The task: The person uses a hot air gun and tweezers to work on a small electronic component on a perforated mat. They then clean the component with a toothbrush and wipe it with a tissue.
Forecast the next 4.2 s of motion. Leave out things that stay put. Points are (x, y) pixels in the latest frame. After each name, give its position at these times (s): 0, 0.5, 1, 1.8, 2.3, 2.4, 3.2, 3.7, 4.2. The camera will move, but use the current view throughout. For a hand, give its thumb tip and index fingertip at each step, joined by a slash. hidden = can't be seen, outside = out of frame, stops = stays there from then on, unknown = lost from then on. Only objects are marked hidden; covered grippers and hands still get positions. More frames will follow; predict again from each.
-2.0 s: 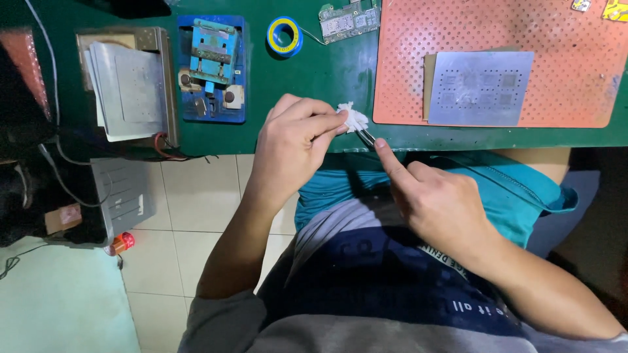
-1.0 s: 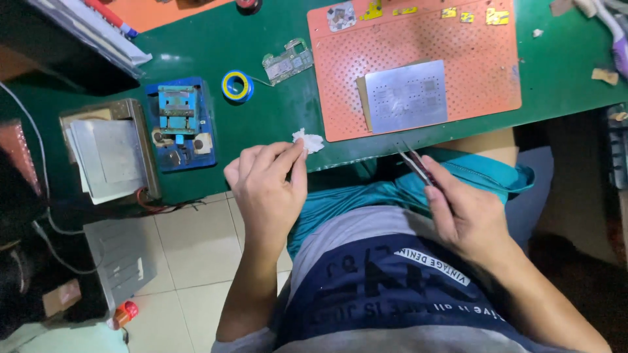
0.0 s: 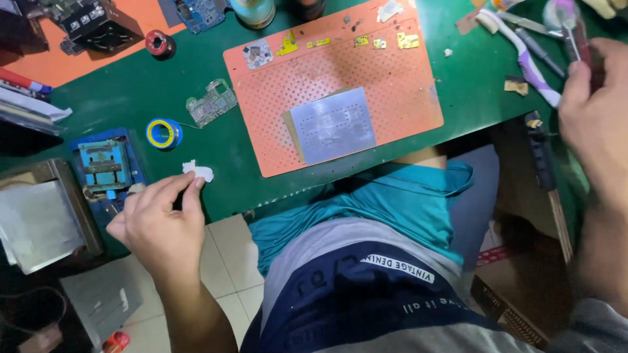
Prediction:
red-handled metal tweezers: (577, 44) hidden hidden (561, 41) (561, 41) (561, 41) (573, 44) (383, 155) (325, 163)
metal reballing stencil: (333, 126) (333, 126) (335, 125) (326, 138) (325, 122) (324, 122) (326, 126) (332, 124) (336, 125)
left hand: (196, 177)/(193, 178) (311, 154)/(283, 115) (317, 156)/(289, 108) (284, 143)/(287, 144) (303, 160)/(309, 160) (303, 162)/(308, 162) (304, 164)/(305, 160) (303, 161)/(298, 146) (301, 162)/(298, 143)
right hand: (581, 64)/(584, 48) (504, 107)/(504, 88) (492, 122)/(490, 104) (484, 113)/(480, 101) (570, 69)/(570, 59) (547, 73)/(548, 67) (576, 65)/(590, 56) (436, 146)/(430, 134) (402, 138)/(385, 137)

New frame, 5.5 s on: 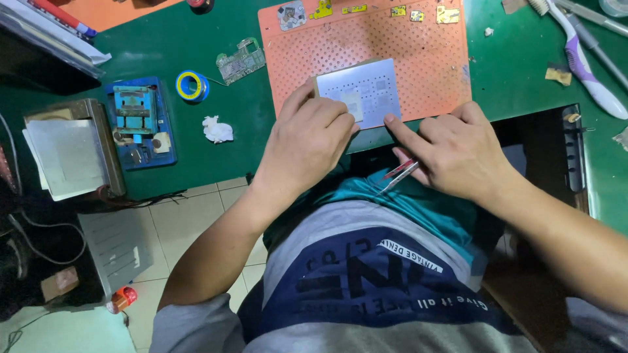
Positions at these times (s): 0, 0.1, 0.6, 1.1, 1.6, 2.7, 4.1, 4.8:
red-handled metal tweezers: (400, 174) (401, 175) (403, 175) (402, 175) (399, 175) (406, 176) (547, 62) (547, 62)
strip of white tape: (352, 106) (352, 106) (356, 102) (349, 97) (356, 107) (334, 65) outside outside
small square chip: hidden hidden hidden (352, 98) hidden hidden outside outside
left hand: (356, 118)/(340, 130) (355, 117)/(339, 131) (356, 105)/(345, 115) (343, 72)/(335, 83) (359, 134)/(341, 114) (331, 56)/(328, 63) outside outside
right hand: (395, 148)/(387, 117) (396, 148)/(388, 118) (398, 147)/(390, 119) (402, 144)/(390, 117) (400, 143)/(388, 115) (419, 145)/(403, 116) outside (605, 103)/outside

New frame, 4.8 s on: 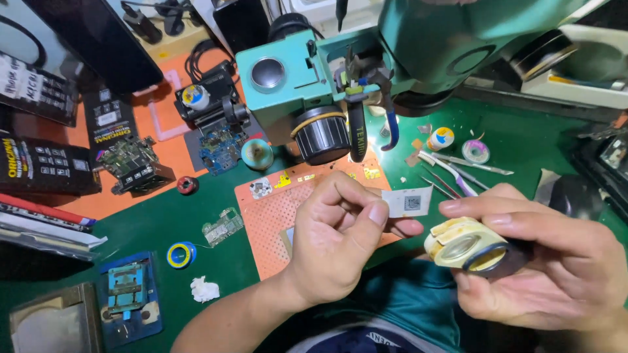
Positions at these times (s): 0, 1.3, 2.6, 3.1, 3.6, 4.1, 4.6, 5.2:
cream and black magnifying loupe: (476, 250) (460, 253) (471, 266) (469, 268) (469, 268) (470, 268) stops
left hand: (381, 208)/(371, 212) (390, 223)/(383, 215) (385, 219)/(376, 213) (386, 219)/(377, 213) (386, 217)/(374, 212) (382, 215)/(374, 212) stops
right hand: (460, 283)/(492, 220) (446, 268)/(443, 212) (439, 271)/(448, 214) (455, 280)/(450, 216) (461, 285)/(452, 217) (454, 272)/(453, 219) (455, 282)/(453, 216) (455, 278)/(452, 217)

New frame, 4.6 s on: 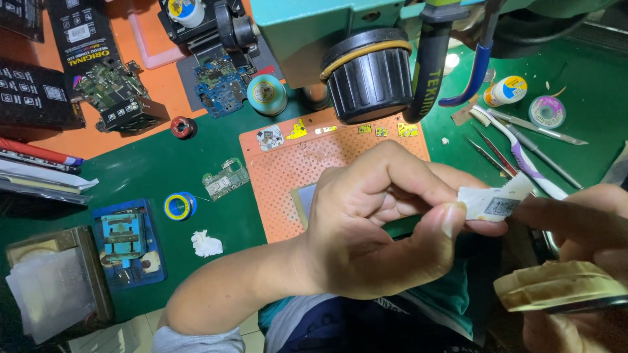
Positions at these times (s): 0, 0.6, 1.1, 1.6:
strip of white tape: (494, 201) (491, 200) (487, 195) (478, 232)
small square chip: (501, 206) (497, 204) (496, 201) (483, 238)
cream and black magnifying loupe: (560, 288) (559, 284) (569, 274) outside
left hand: (458, 218)/(444, 208) (454, 215)/(443, 203) (453, 209)/(444, 201) (443, 229)/(413, 218)
right hand: (537, 309)/(532, 206) (529, 295)/(525, 205) (524, 282)/(514, 206) outside

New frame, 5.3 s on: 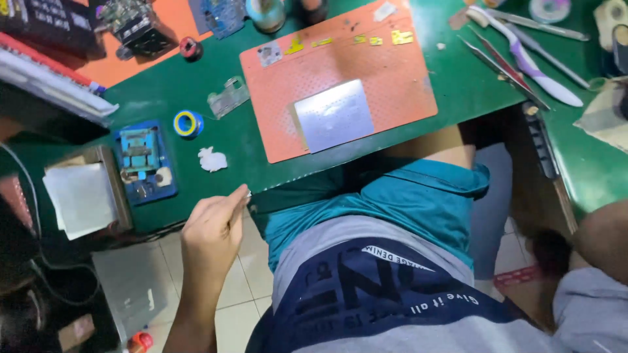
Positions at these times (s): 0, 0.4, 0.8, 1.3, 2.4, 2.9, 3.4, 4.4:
strip of white tape: (248, 195) (340, 143) (459, 76) (445, 74) stops
small square chip: hidden hidden hidden (326, 151) (263, 175) (258, 172) (269, 147) hidden
purple and white toothbrush: (522, 57) (522, 57) (522, 57) (522, 57) hidden hidden hidden (330, 157)
left hand: (242, 198)/(246, 186) (428, 109)/(447, 99) (453, 80)/(511, 38) (245, 113)/(297, 56) (186, 155)/(214, 107) (183, 159)/(223, 111) (198, 132)/(231, 81) (220, 118)/(255, 60)

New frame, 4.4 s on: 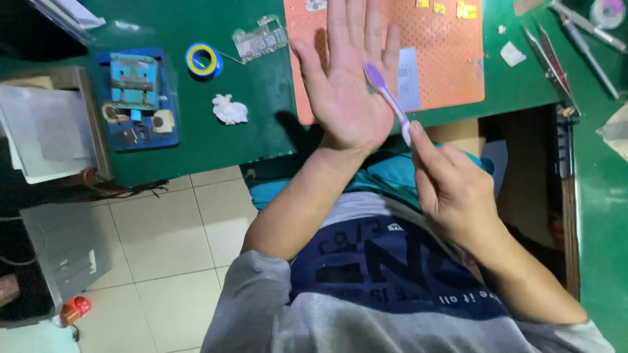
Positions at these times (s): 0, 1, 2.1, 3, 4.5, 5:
small square chip: hidden (351, 82) hidden hidden (331, 118) (326, 118)
purple and white toothbrush: (402, 120) (390, 134) (434, 125) (416, 132) hidden hidden
left hand: (293, 45)/outside (258, 48)/outside (282, 59)/(387, 22) (281, 63)/(391, 26) (234, 82)/(307, 9) (232, 85)/(304, 12)
right hand: (419, 159)/(414, 128) (406, 176)/(402, 142) (503, 131)/(444, 118) (481, 138)/(423, 124) unknown

